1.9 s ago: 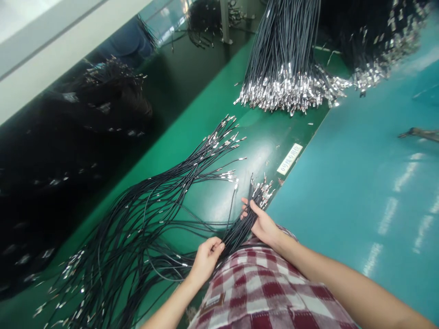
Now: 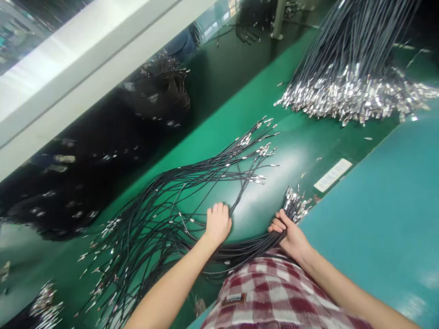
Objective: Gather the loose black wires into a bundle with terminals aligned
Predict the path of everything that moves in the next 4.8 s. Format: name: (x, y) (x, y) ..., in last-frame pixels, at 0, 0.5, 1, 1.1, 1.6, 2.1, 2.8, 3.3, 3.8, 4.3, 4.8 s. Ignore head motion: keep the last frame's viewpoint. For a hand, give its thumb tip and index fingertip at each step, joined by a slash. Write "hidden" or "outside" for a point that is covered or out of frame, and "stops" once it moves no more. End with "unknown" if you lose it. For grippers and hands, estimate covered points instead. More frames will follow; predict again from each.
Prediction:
bundle of black wires with metal terminals: (240, 252) (242, 250) (246, 249) (247, 250) (249, 248) (249, 249) (249, 249) (247, 249) (249, 249) (244, 248) (236, 248)
left hand: (230, 219)/(228, 213) (249, 178)/(251, 181) (242, 192)/(245, 192) (251, 201)/(254, 205) (256, 201)/(254, 198) (252, 206)/(251, 210) (243, 200)/(244, 202) (247, 209)/(246, 209) (252, 216)/(256, 218) (248, 216)/(253, 216) (214, 185)/(214, 176)

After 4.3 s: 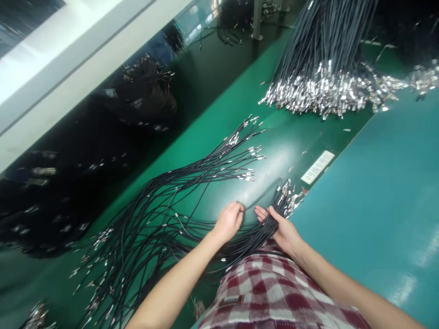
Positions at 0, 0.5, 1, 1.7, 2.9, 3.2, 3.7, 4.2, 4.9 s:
bundle of black wires with metal terminals: (237, 245) (229, 246) (234, 243) (246, 242) (230, 243) (236, 241) (241, 239) (243, 241) (231, 247)
left hand: (239, 213)/(244, 213) (205, 185)/(204, 177) (222, 220)/(224, 217) (255, 208)/(254, 218) (204, 180)/(204, 181) (222, 222)/(222, 222) (244, 198)/(238, 205) (244, 217)/(242, 224) (244, 237)/(247, 245)
right hand: (265, 205)/(263, 207) (267, 205)/(265, 208) (265, 203)/(264, 206) (265, 209)/(267, 206) (266, 205)/(267, 207) (265, 203)/(267, 206) (267, 203)/(269, 211) (265, 203)/(263, 205) (273, 214)/(268, 202)

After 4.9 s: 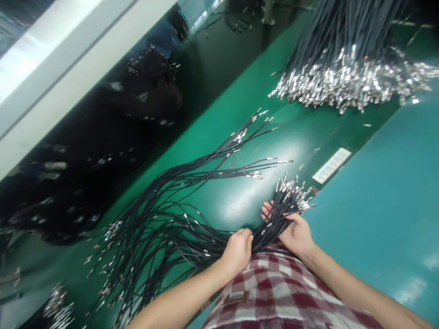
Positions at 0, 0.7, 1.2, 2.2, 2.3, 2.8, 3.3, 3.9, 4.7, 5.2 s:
left hand: (250, 235)/(253, 244) (212, 177)/(212, 173) (225, 220)/(224, 223) (252, 231)/(247, 239) (232, 200)/(231, 203) (212, 178)/(212, 180) (222, 193)/(224, 188) (264, 216)/(267, 216) (238, 195)/(239, 196) (263, 218)/(261, 224)
right hand: (281, 214)/(276, 202) (271, 204)/(273, 208) (270, 204)/(268, 201) (272, 207)/(274, 210) (273, 207)/(273, 209) (271, 204)/(272, 207) (271, 204)/(272, 206) (270, 207)/(268, 208) (269, 205)/(271, 207) (270, 210)/(269, 207)

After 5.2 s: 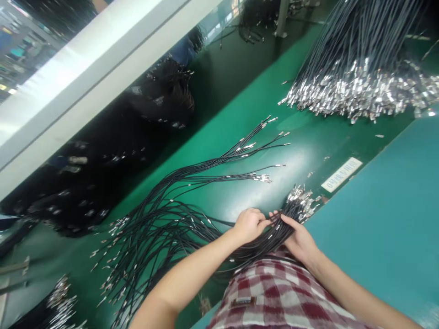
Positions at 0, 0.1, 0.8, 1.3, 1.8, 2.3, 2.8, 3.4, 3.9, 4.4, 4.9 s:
left hand: (270, 224)/(268, 229) (270, 224)/(266, 229) (222, 182)/(223, 185) (259, 231)/(259, 237) (237, 194)/(237, 195) (234, 204)/(236, 205) (261, 226)/(258, 227) (249, 208)/(250, 210) (239, 183)/(240, 183) (255, 223)/(255, 226) (217, 173)/(219, 170)

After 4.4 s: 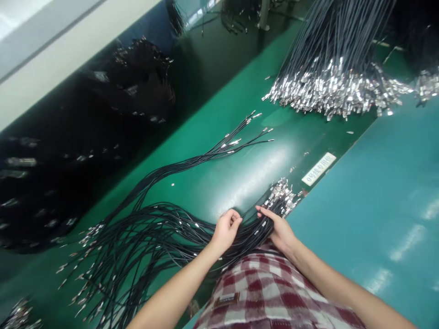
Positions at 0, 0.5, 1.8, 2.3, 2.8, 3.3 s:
bundle of black wires with metal terminals: (225, 243) (221, 245) (214, 245) (216, 244) (215, 242) (223, 238)
loose bunch of black wires: (171, 168) (171, 169) (163, 175) (170, 169) (173, 169) (185, 173)
left hand: (242, 220)/(241, 224) (202, 172)/(205, 168) (164, 151)/(166, 152) (192, 168)/(191, 168) (193, 172)/(195, 173) (231, 244)/(232, 247)

